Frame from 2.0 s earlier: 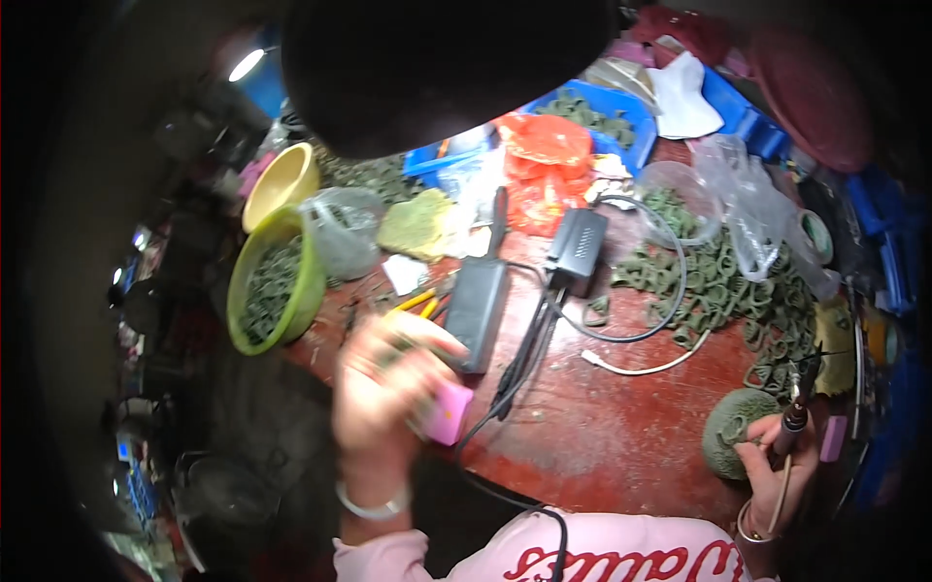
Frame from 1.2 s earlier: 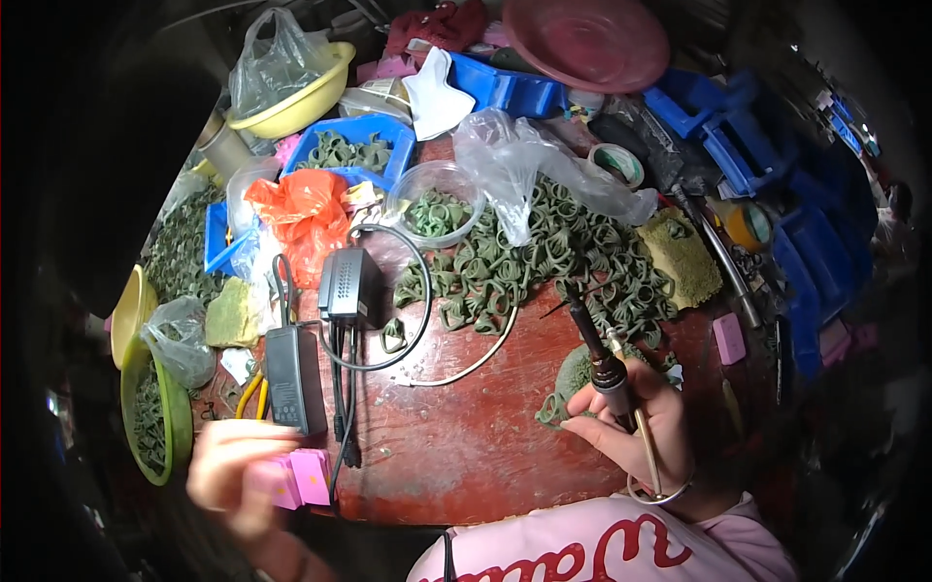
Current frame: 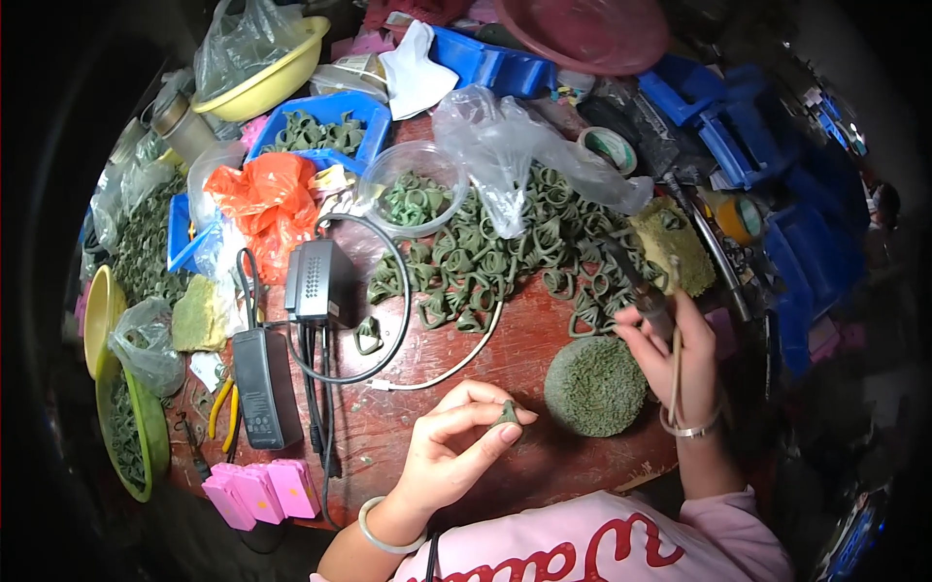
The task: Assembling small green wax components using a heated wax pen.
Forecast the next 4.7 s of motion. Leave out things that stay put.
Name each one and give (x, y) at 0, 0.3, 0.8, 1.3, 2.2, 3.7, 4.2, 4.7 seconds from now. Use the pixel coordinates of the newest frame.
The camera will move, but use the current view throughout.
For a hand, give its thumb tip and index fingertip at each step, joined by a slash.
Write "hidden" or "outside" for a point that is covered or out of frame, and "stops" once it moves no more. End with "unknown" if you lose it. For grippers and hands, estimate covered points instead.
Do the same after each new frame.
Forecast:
black heated wax pen: (642, 294) (630, 291) (608, 380) (673, 402) (603, 410) (590, 411) stops
wooden-handled carving knife: (676, 342) (646, 303) (641, 379) (704, 422) (649, 420) (639, 419) stops
green wax ring: (508, 415) (511, 415) (489, 399) (479, 401) (465, 393) stops
green wax ring: hidden hidden (570, 395) (515, 414) (506, 403) stops
left hand: (514, 434)/(526, 420) (516, 430)/(532, 416) (510, 421)/(514, 385) (508, 431)/(509, 389) (508, 426)/(494, 384) stops
right hand: (622, 326)/(640, 317) (621, 298)/(630, 288) (585, 390)/(597, 377) (604, 387)/(596, 351) (602, 436)/(621, 399) (594, 428)/(613, 403) stops

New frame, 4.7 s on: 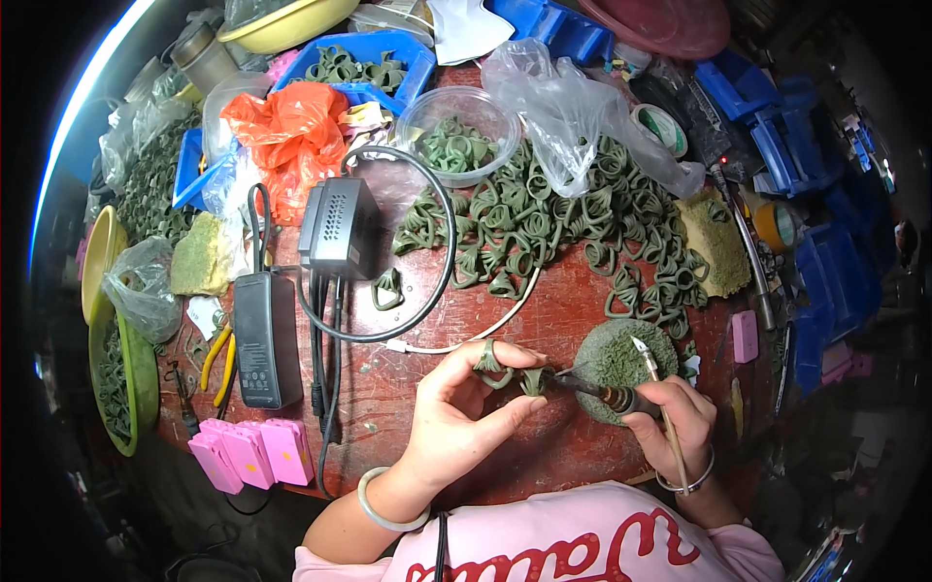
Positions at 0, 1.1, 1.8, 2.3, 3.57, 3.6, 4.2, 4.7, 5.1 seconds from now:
black heated wax pen: (616, 397) (615, 397) (613, 396) (610, 398) (623, 379) (620, 380) (662, 417) (633, 422) (632, 425)
green wax ring: (492, 365) (492, 366) (472, 359) (475, 360) (479, 363) (478, 365) (485, 363) stops
green wax ring: (533, 381) (531, 383) (513, 367) (514, 369) (534, 382) stops
left hand: (534, 405)/(527, 359) (533, 407)/(526, 360) (508, 385)/(496, 347) (507, 385)/(498, 350) (530, 409)/(511, 349) stops
right hand: (618, 415)/(641, 391) (618, 416)/(640, 391) (621, 411)/(644, 393) (617, 413)/(640, 395) (607, 403)/(633, 382) (604, 404)/(629, 381) (603, 399)/(605, 377) (586, 409)/(587, 388) (587, 404)/(588, 386)

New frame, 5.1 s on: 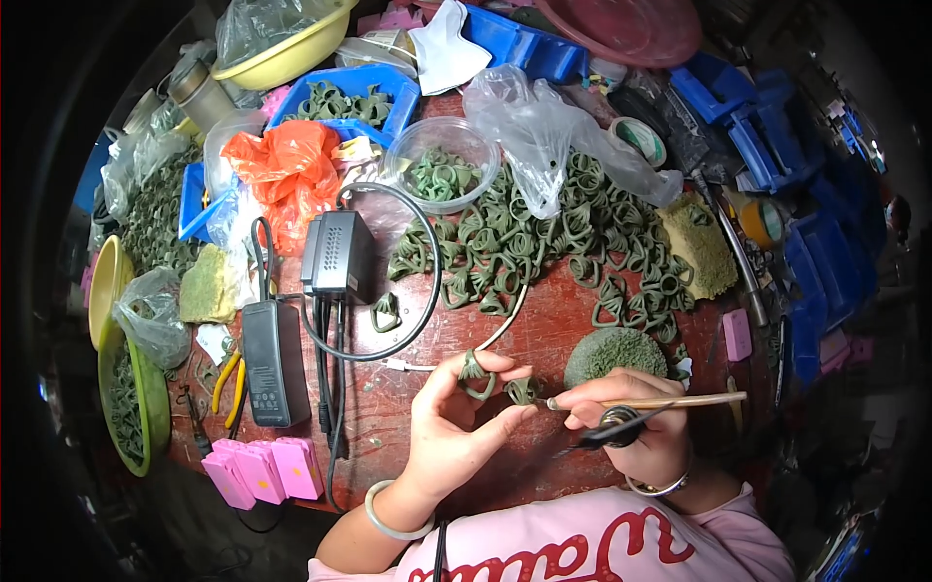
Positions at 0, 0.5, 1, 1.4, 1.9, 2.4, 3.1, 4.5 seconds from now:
black heated wax pen: (617, 428) (613, 420) (620, 410) (624, 406) (614, 379) (617, 375) (699, 356) (614, 405)
wooden-handled carving knife: (648, 402) (645, 401) (646, 390) (647, 386) (641, 370) (636, 369) (678, 358) (656, 382)
green wax ring: (476, 375) (489, 382) (496, 383) (495, 383) (478, 366) (479, 373) (487, 383) (492, 387)
left hand: (523, 416)/(498, 364) (533, 418)/(515, 369) (537, 420)/(522, 370) (536, 420)/(520, 368) (516, 409)/(496, 349) (506, 404)/(494, 356) (523, 415)/(515, 371) (523, 424)/(519, 378)
right hand: (573, 410)/(572, 393) (570, 404)/(567, 389) (572, 408)/(571, 397) (574, 405)/(573, 396) (572, 398)/(564, 395) (576, 394)/(564, 390) (634, 360)/(624, 355) (578, 404)/(573, 380)

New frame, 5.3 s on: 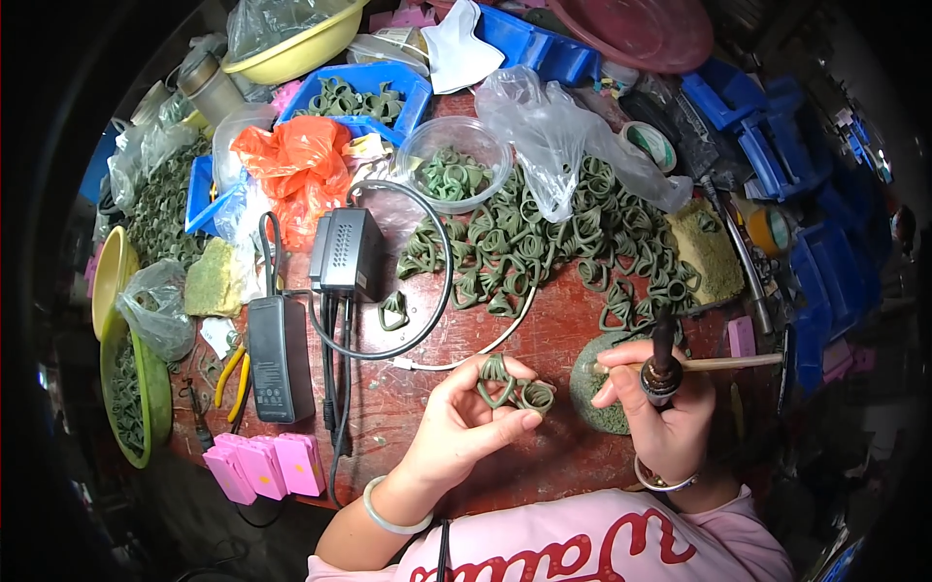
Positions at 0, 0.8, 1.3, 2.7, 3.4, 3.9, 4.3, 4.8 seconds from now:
black heated wax pen: (661, 372) (573, 384) (685, 409) (683, 383) (661, 397) (640, 406) (636, 419) (634, 420)
wooden-handled carving knife: (687, 365) (633, 403) (660, 400) (666, 380) (664, 388) (726, 418) (721, 426) (717, 427)
green wax ring: (495, 381) (482, 372) (479, 398) (504, 406) (525, 423) stops
green wax ring: (536, 396) (501, 391) (520, 393) (542, 395) (559, 433) (553, 428) stops
left hand: (531, 420)/(523, 371) (477, 408)/(504, 362) (523, 416)/(511, 391) (534, 420)/(539, 407) (546, 452)/(548, 442) stops
right hand: (608, 383)/(612, 362) (571, 409)/(588, 379) (612, 411)/(606, 384) (615, 388)/(615, 372) (592, 412)/(596, 395) (662, 431)/(692, 382) (659, 435)/(688, 397) (658, 436)/(685, 398)

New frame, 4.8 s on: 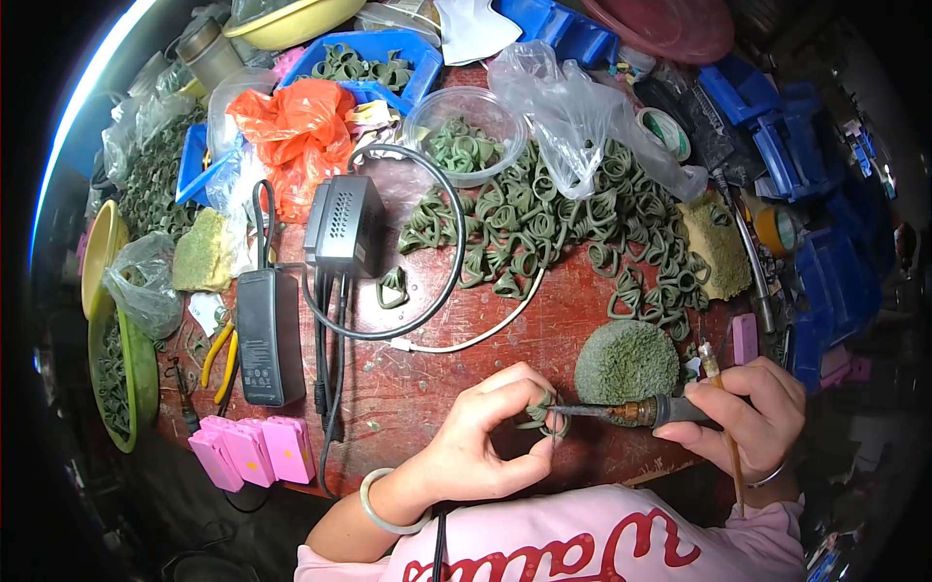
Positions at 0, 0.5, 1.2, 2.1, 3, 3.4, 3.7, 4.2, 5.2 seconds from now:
black heated wax pen: (645, 413) (645, 413) (646, 412) (648, 411) (646, 413) (653, 407) (654, 376) (713, 420) (622, 385)
wooden-handled carving knife: (728, 425) (728, 425) (730, 423) (732, 424) (730, 423) (735, 421) (724, 402) (675, 405) (665, 395)
green wax ring: (536, 413) (536, 413) (535, 412) (535, 413) (536, 414) (534, 413) (523, 402) (491, 370) (481, 364)
green wax ring: (555, 422) (556, 422) (555, 421) (556, 422) (556, 423) (557, 420) (553, 414) (544, 391) (531, 382)
left hand: (547, 444)/(549, 428) (550, 445)/(549, 429) (549, 444)/(548, 427) (548, 444)/(548, 428) (549, 446)/(551, 429) (548, 443)/(551, 425) (548, 433)/(546, 417) (540, 416)/(524, 375) (529, 409)/(514, 358)
right hand: (668, 431)/(699, 393) (667, 431)/(700, 393) (667, 431)/(701, 393) (669, 431)/(704, 393) (668, 432)/(701, 394) (673, 429)/(708, 391) (663, 402)/(692, 366) (620, 414)/(622, 390) (613, 407)/(641, 370)

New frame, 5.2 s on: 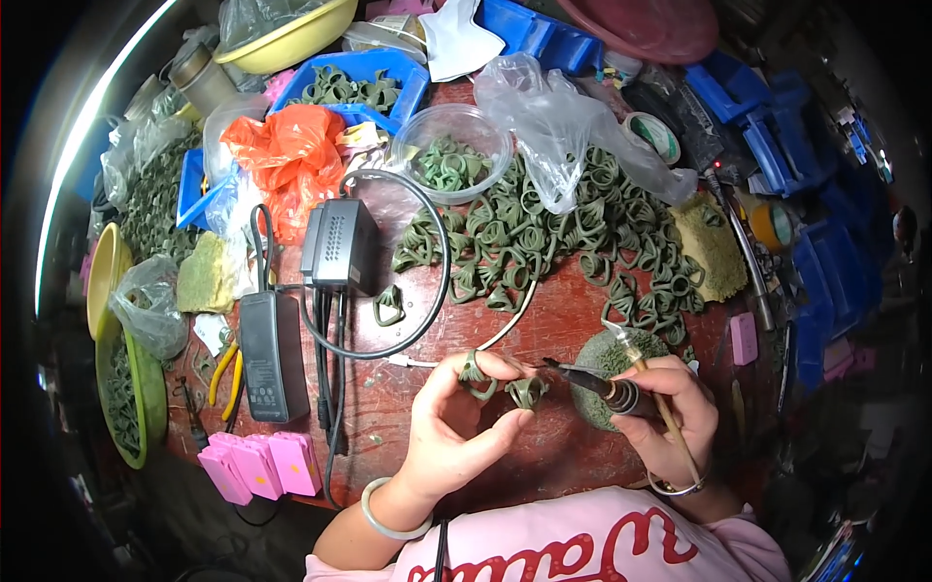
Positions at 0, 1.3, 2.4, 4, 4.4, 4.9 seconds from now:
black heated wax pen: (616, 393) (614, 383) (607, 399) (605, 413) (583, 407) (558, 434)
wooden-handled carving knife: (660, 402) (663, 399) (661, 413) (658, 396) (645, 403) (625, 417)
green wax ring: (476, 377) (482, 373) (477, 372) (491, 386) (482, 381) (501, 375)
green wax ring: (526, 393) (531, 394) (527, 396) (539, 415) (535, 419) (544, 405)
left hand: (525, 419)/(508, 370) (513, 403)/(508, 367) (513, 410)/(500, 370) (541, 430)/(532, 383) (534, 426)/(518, 372) (543, 443)/(534, 361)
right hand: (609, 415)/(634, 377) (604, 407)/(633, 376) (601, 418)/(639, 397) (580, 434)/(617, 397) (573, 432)/(606, 397) (568, 429)/(585, 405)

